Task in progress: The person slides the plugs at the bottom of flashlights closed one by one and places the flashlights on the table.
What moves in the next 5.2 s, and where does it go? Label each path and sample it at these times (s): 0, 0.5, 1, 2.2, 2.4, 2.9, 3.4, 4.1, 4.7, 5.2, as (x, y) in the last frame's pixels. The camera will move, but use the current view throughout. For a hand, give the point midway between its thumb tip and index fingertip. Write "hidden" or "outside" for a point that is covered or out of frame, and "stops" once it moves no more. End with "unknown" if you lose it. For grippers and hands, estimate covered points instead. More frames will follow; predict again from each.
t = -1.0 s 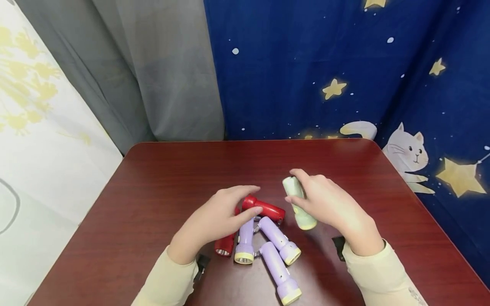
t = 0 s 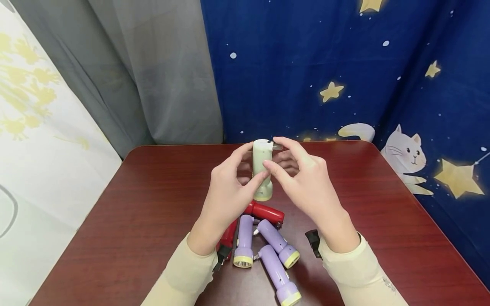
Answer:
pale green flashlight: (263, 170) (260, 175) (265, 176) (264, 178) (263, 178) (260, 176) (259, 172) (227, 166) (202, 166) (197, 167)
left hand: (258, 159) (255, 165) (259, 168) (258, 171) (257, 171) (257, 170) (255, 172) (224, 160) (197, 163) (190, 165)
right hand: (264, 153) (256, 160) (256, 162) (257, 167) (257, 168) (257, 164) (259, 160) (259, 201) (276, 237) (280, 246)

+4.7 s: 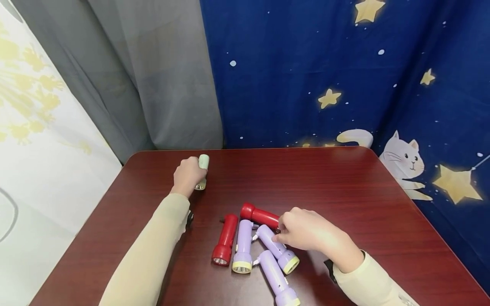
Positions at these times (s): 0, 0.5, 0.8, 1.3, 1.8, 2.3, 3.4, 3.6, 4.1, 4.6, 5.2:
pale green flashlight: (202, 172) (197, 173) (196, 173) (194, 174) stops
purple flashlight with yellow rim: (277, 249) (277, 249) (277, 249) (277, 249) (275, 245) (271, 203) (255, 196) (257, 198) (259, 203) (257, 208) (257, 210)
left hand: (197, 169) (190, 171) (191, 170) (203, 158) (235, 176) (246, 192) (249, 186) (250, 187) (254, 190) (257, 195) (257, 196)
right hand: (276, 243) (280, 252) (278, 253) (276, 254) (277, 250) (270, 206) (257, 196) (258, 194) (256, 190) (254, 196) (254, 197)

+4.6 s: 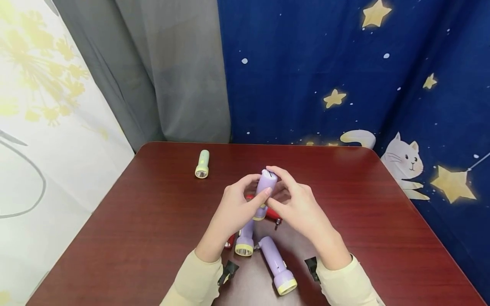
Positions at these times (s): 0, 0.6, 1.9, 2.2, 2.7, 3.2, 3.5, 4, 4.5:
purple flashlight with yellow rim: (263, 195) (264, 197) (269, 189) (267, 189) (267, 188) (254, 176) (231, 155) (220, 158) (222, 164)
left hand: (263, 184) (263, 185) (266, 187) (265, 187) (263, 191) (250, 174) (227, 152) (215, 155) (217, 161)
right hand: (261, 185) (261, 186) (271, 187) (270, 186) (271, 182) (271, 180) (268, 187) (265, 191) (262, 205)

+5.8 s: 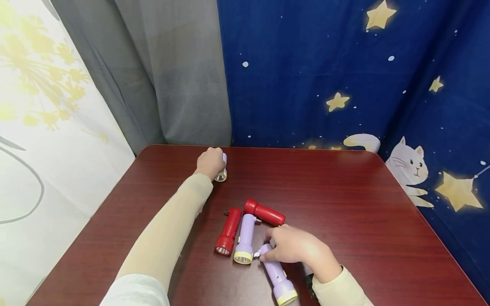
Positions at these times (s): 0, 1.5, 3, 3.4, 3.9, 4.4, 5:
purple flashlight with yellow rim: (277, 275) (274, 194) (254, 183) (252, 186) stops
left hand: (217, 162) (263, 149) (249, 176) stops
right hand: (262, 255) (269, 174) (257, 167) (252, 170) (249, 171) stops

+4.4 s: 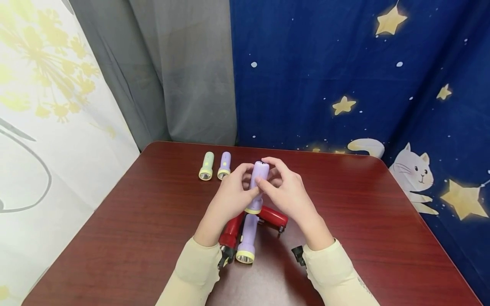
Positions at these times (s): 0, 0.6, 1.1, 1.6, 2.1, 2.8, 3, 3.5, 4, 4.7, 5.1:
purple flashlight with yellow rim: (258, 187) (259, 188) (261, 189) (260, 189) (260, 188) (264, 183) (263, 177) (252, 155) (247, 164) (246, 169) (246, 170)
left hand: (256, 177) (257, 178) (259, 179) (257, 179) (257, 179) (258, 177) (258, 169) (247, 146) (244, 158) (244, 169) (245, 176)
right hand: (255, 171) (254, 171) (256, 173) (256, 173) (257, 173) (262, 166) (265, 166) (258, 195) (263, 201) (262, 205) (264, 210)

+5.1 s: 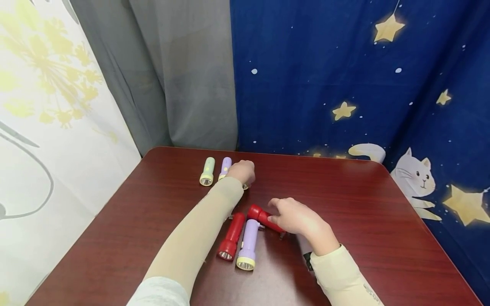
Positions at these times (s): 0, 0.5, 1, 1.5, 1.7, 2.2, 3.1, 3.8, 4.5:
red flashlight: (267, 218) (267, 218) (268, 218) (266, 218) (269, 217) (272, 205) (266, 190) (268, 195) (271, 196)
left hand: (245, 181) (245, 174) (249, 176) (259, 169) (262, 171) (270, 186) (266, 184) (264, 189) (267, 191)
right hand: (265, 215) (266, 222) (267, 226) (269, 227) (271, 222) (272, 197) (271, 174) (261, 182) (266, 183)

